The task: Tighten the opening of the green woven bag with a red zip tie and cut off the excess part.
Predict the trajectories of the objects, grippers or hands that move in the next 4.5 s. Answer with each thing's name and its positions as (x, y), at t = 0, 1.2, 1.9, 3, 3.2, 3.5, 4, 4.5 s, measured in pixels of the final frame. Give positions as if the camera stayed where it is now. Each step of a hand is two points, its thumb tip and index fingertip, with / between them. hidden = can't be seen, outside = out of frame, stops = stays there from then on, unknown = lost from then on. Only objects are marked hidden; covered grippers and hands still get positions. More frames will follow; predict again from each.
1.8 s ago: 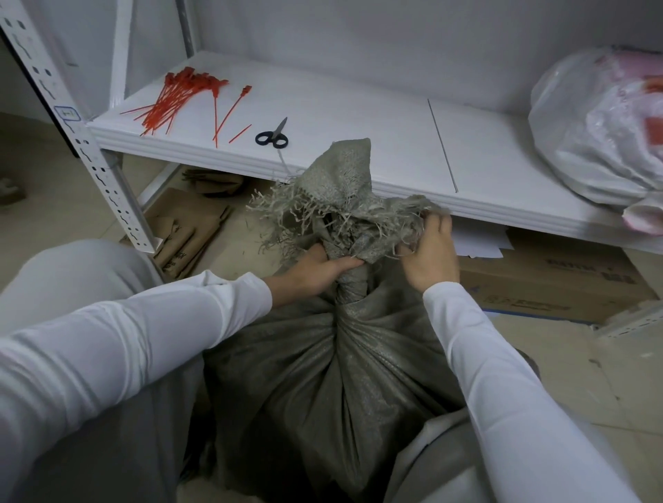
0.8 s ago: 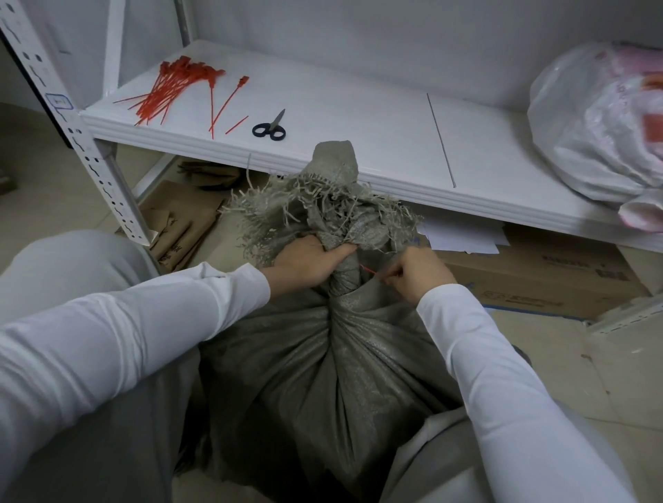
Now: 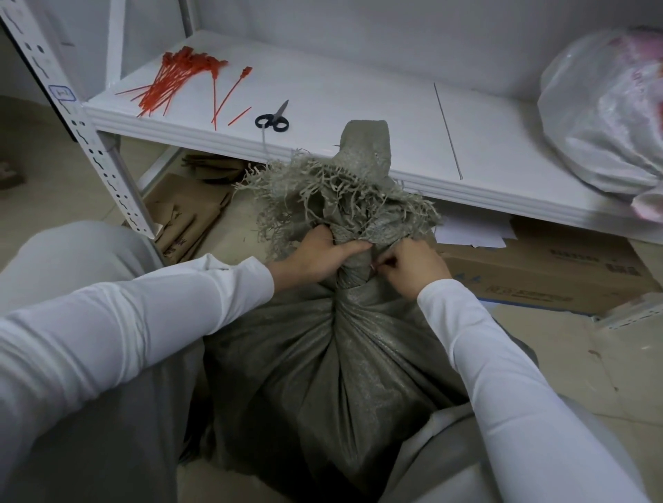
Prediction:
green woven bag: (337, 330) (332, 341) (336, 338) (337, 340) (339, 346) (338, 340) (333, 350) (333, 355)
red zip tie: (374, 265) hidden hidden (373, 299) (366, 318) (361, 308) (354, 291) (351, 285)
left hand: (369, 242)/(363, 226) (362, 241)/(358, 241) (363, 248)/(346, 265) (358, 294)/(353, 294) (364, 305)/(351, 302) (358, 294)/(350, 291) (343, 296)/(335, 294) (344, 294)/(323, 295)
right hand: (384, 265)/(371, 265) (337, 305)/(357, 307) (342, 291)/(366, 288) (358, 290)/(374, 290) (365, 291)/(375, 290) (353, 295)/(369, 294) (353, 305)/(349, 297) (381, 300)/(378, 295)

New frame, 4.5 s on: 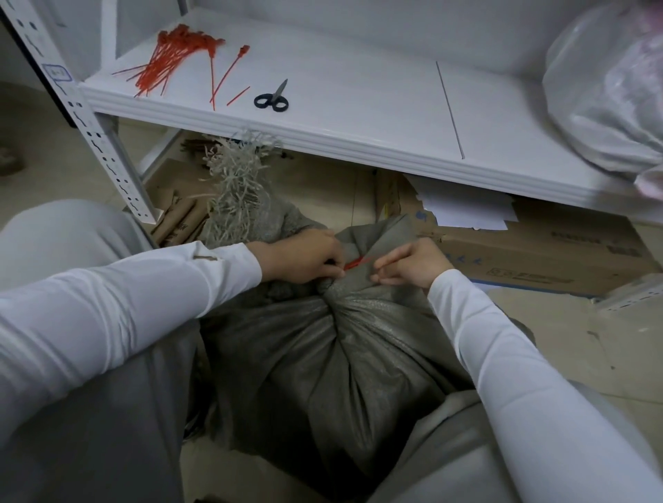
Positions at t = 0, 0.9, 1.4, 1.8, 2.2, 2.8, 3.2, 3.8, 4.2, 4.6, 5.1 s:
red zip tie: (352, 264) (352, 275) (350, 268) (356, 270) (354, 264) (345, 277) (352, 280) (349, 262) (346, 279) (335, 291) (341, 271)
left hand: (346, 273)/(325, 275) (343, 280)/(323, 282) (344, 274)/(322, 278) (349, 273)/(327, 279) (345, 272)/(330, 277) (336, 283)/(325, 285) (337, 285)/(326, 289) (345, 274)/(327, 286) (342, 286)/(321, 295) (334, 294)/(320, 299) (334, 277)/(326, 279)
right hand: (383, 278)/(379, 273) (347, 273)/(352, 276) (355, 257)/(358, 261) (363, 272)/(361, 273) (357, 248)/(355, 246) (347, 265)/(345, 261) (355, 271)/(352, 263) (351, 245)/(347, 235) (361, 243)/(354, 239) (332, 288)/(337, 287) (342, 252)/(343, 247)

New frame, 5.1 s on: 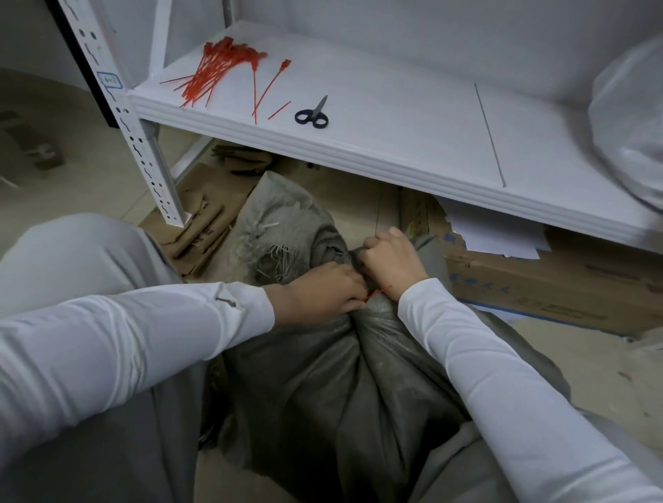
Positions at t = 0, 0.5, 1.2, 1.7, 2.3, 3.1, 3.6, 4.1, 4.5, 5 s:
green woven bag: (357, 347) (363, 350) (362, 359) (371, 352) stops
red zip tie: (372, 295) (391, 298) (401, 293) (419, 278) stops
left hand: (366, 302)/(356, 303) (387, 305)/(370, 308) (393, 302)/(376, 311) (414, 280)/(391, 310) (408, 283)/(375, 292) (404, 282)/(378, 291) (404, 281)/(379, 294) (400, 281)/(375, 295) (411, 279)/(378, 296) (404, 284)/(380, 297)
right hand: (373, 274)/(374, 269) (402, 296)/(397, 286) (414, 284)/(404, 283) (422, 258)/(413, 279) (428, 256)/(420, 280) (426, 256)/(415, 278) (428, 256)/(415, 277) (422, 257)/(410, 279) (427, 256)/(416, 276) (427, 255)/(414, 276)

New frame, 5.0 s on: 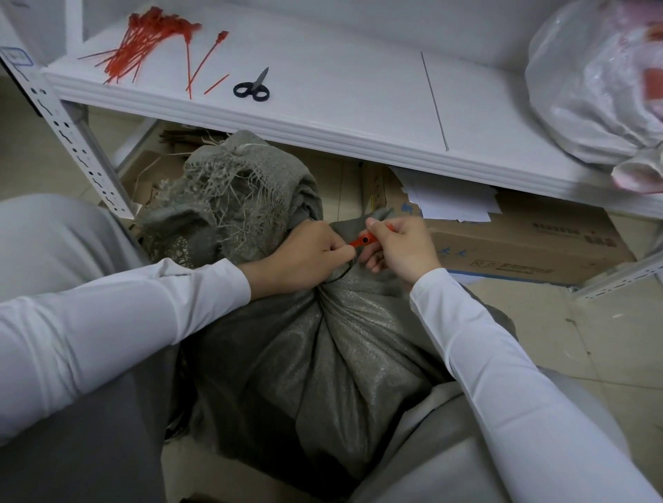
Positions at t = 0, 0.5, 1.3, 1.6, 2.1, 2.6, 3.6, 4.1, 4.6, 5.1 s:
right hand: (370, 219)/(360, 240) (367, 220)/(357, 241) (365, 227)/(359, 248) (362, 228)/(357, 250) (378, 233)/(370, 236) (370, 234)/(361, 232) (367, 233)/(358, 231) (362, 232)/(355, 234) (363, 226)/(361, 224) (361, 232)/(359, 231)

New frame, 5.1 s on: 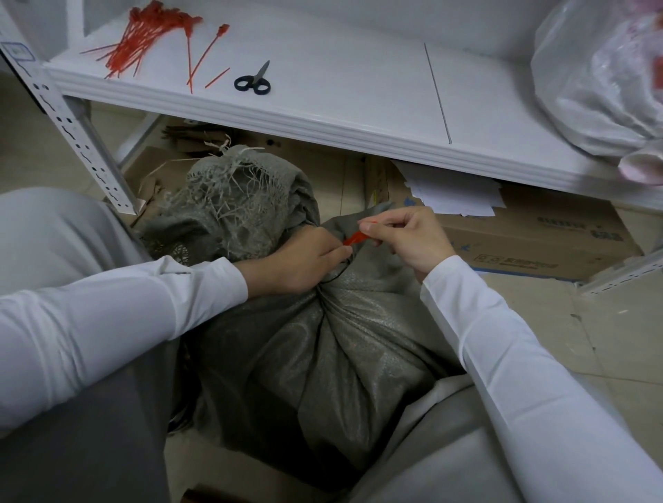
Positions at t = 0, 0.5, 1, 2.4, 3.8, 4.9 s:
red zip tie: (355, 239) (354, 241) (356, 240) (361, 231) (350, 248) (349, 251)
left hand: (351, 244)/(324, 266) (350, 247)/(322, 267) (353, 240)/(329, 262) (352, 231)/(348, 247) (353, 252)/(343, 247) (352, 250)/(339, 252)
right hand: (362, 225)/(360, 225) (360, 228)/(357, 226) (358, 226)/(355, 226) (371, 218)/(369, 215) (357, 241)/(357, 241) (359, 244)/(364, 247)

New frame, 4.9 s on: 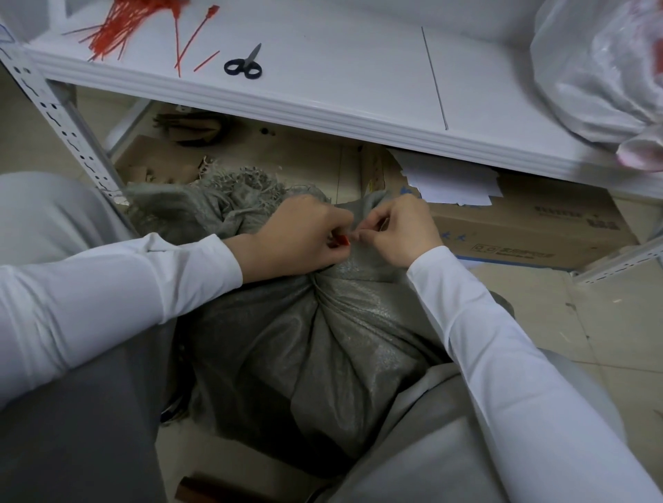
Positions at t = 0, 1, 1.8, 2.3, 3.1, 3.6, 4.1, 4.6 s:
green woven bag: (315, 304) (315, 301) (321, 295) (321, 292) (327, 288) stops
red zip tie: (342, 240) (336, 245) (349, 225) (344, 226) (365, 214) (363, 215) (357, 216) (356, 218)
left hand: (345, 238)/(331, 240) (337, 247)/(331, 238) (354, 228)/(339, 227) (343, 232)/(330, 224) (361, 225)/(354, 224) (359, 253)/(360, 215) (344, 224)/(347, 219) (361, 235)/(357, 237)
right hand: (353, 232)/(357, 236) (345, 239)/(350, 242) (367, 213)/(377, 216) (362, 215)/(369, 215) (366, 201)/(361, 217) (375, 196)/(366, 209) (369, 198)/(360, 210) (360, 202)/(354, 218)

